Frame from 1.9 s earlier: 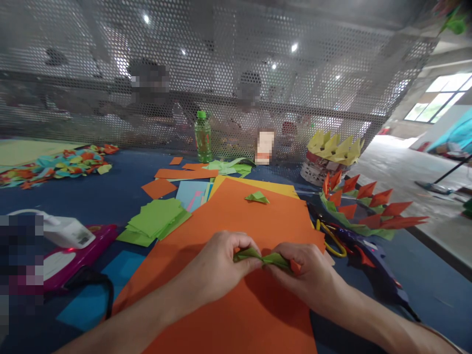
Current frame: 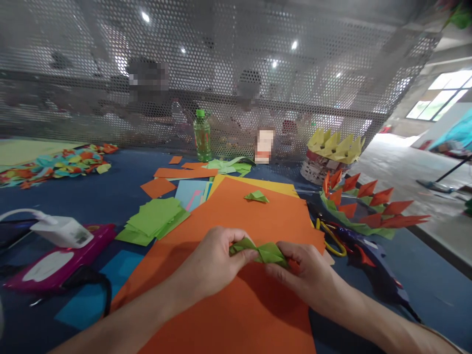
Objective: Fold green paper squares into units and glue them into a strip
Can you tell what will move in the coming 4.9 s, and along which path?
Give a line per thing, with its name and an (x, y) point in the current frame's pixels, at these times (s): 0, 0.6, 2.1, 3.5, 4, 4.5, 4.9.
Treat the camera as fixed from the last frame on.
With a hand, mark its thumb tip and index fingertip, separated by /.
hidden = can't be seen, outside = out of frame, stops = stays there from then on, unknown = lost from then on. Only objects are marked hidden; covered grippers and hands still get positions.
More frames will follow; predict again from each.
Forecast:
green folded paper strip: (260, 252) (259, 258) (258, 246) (254, 232) (254, 231) (246, 229) (244, 233)
dark blue glue gun: (370, 256) (370, 256) (370, 256) hidden hidden hidden (318, 229)
left hand: (258, 255)/(251, 262) (267, 273)/(258, 260) (255, 257)/(251, 264) (247, 235)/(254, 226) (246, 232)/(257, 203) (256, 235)/(250, 234) (250, 240)/(249, 242)
right hand: (266, 263)/(280, 274) (273, 267)/(289, 278) (273, 265)/(269, 250) unknown

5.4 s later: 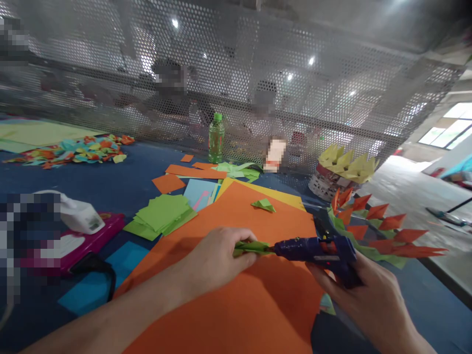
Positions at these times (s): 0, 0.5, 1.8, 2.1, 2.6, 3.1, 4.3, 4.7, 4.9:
dark blue glue gun: (326, 253) (324, 258) (329, 261) (331, 260) (336, 259) (330, 261) (383, 260) (460, 290) (454, 299)
left hand: (255, 256)/(256, 257) (258, 254)/(257, 259) (255, 251)/(255, 256) (254, 250)/(254, 254) (253, 250)/(254, 248) (254, 249)/(254, 252) (254, 246)/(255, 246) (254, 243)/(254, 242) (254, 245)/(254, 242)
right hand: (315, 263)/(324, 259) (322, 263)/(325, 260) (331, 265)/(329, 264) (335, 266)/(332, 266) (339, 267)/(337, 270) (332, 267)/(330, 267) (367, 282)/(376, 276) (459, 322)/(461, 306) unknown

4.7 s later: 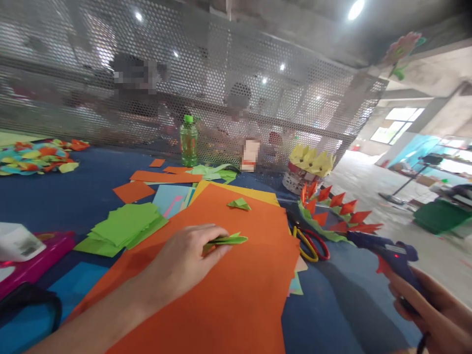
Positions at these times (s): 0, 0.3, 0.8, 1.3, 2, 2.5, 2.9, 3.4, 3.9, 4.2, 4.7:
green folded paper strip: (226, 240) (227, 242) (227, 241) (228, 240) (228, 243) (227, 245) (227, 249) (226, 255) stops
small green folded paper unit: (239, 205) (239, 205) (239, 205) (239, 205) (259, 208) (271, 224) (258, 240) (253, 242) (250, 249) stops
dark blue glue gun: (389, 255) (387, 262) (384, 275) (372, 270) stops
left hand: (227, 243)/(228, 242) (227, 245)/(228, 242) (228, 245)/(229, 243) (228, 243)/(228, 245) (229, 248)/(229, 245) (230, 252)/(229, 250) (231, 256)/(230, 255) (237, 269)/(228, 270) (238, 268)/(227, 268) (238, 269)/(227, 271) (237, 267)/(226, 273)

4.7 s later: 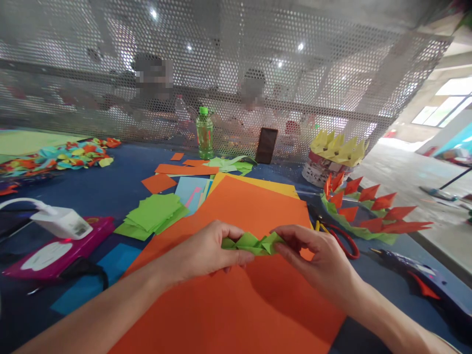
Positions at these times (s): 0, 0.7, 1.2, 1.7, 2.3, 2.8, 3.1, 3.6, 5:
green folded paper strip: (246, 244) (247, 243) (247, 242) (248, 241) (251, 245) (255, 258) (255, 260) (255, 266) (251, 265)
small green folded paper unit: (270, 241) (270, 241) (272, 240) (272, 241) (276, 248) (283, 261) (283, 264) (283, 270) (273, 265)
left hand: (257, 258)/(245, 263) (256, 253)/(245, 261) (256, 253)/(244, 262) (255, 250)/(245, 260) (253, 252)/(247, 264) (258, 264)/(252, 278) (259, 269)/(258, 276) (263, 275)/(260, 284) (253, 273)/(246, 281)
right hand: (278, 246)/(272, 242) (279, 246)/(273, 241) (280, 247)/(274, 242) (279, 246)/(274, 242) (274, 256)/(270, 229) (267, 264)/(268, 267) (268, 264)/(273, 273) (270, 274)/(272, 282) (266, 283)/(274, 286)

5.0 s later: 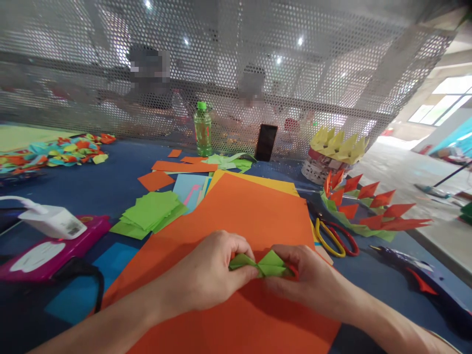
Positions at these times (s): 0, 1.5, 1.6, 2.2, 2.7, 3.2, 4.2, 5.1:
green folded paper strip: (252, 264) (249, 222) (251, 213) (245, 184) (243, 191) (238, 191) stops
small green folded paper unit: (274, 264) (278, 226) (279, 219) (263, 186) (261, 190) (254, 192) stops
green paper square: hidden hidden hidden hidden hidden hidden (150, 210) (161, 208)
left hand: (254, 272)/(246, 280) (234, 216)/(236, 202) (226, 208)/(232, 201) (241, 225)/(238, 220) (246, 245)/(243, 238) (246, 246)/(244, 238) (239, 243)/(236, 235) (161, 222)/(153, 212)
right hand: (267, 282)/(275, 285) (269, 232)/(273, 242) (270, 223)/(274, 233) (255, 189)/(256, 187) (258, 189)/(260, 183) (270, 232)/(253, 220) (245, 293)/(245, 254) (248, 291)/(241, 258)

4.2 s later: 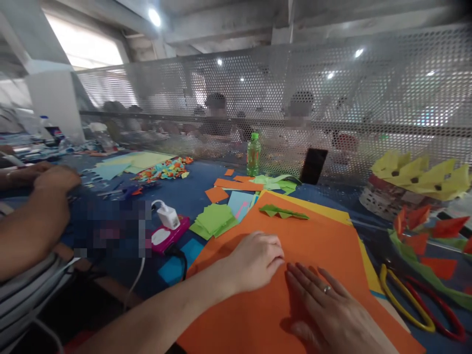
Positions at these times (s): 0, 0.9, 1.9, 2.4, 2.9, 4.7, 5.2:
green paper square: (216, 217) (223, 217) (289, 290) (283, 273) (291, 302) (289, 306) (288, 297)
left hand: (283, 264)/(281, 255) (220, 228)/(216, 219) (272, 325)/(292, 324) (263, 292)/(288, 278) (274, 317)/(291, 318) unknown
right hand: (288, 318)/(289, 277) (291, 317)/(285, 280) (320, 295)/(309, 286) (314, 314)/(297, 292) (303, 329)/(310, 342) (311, 315)/(325, 339) (311, 314)/(327, 340)

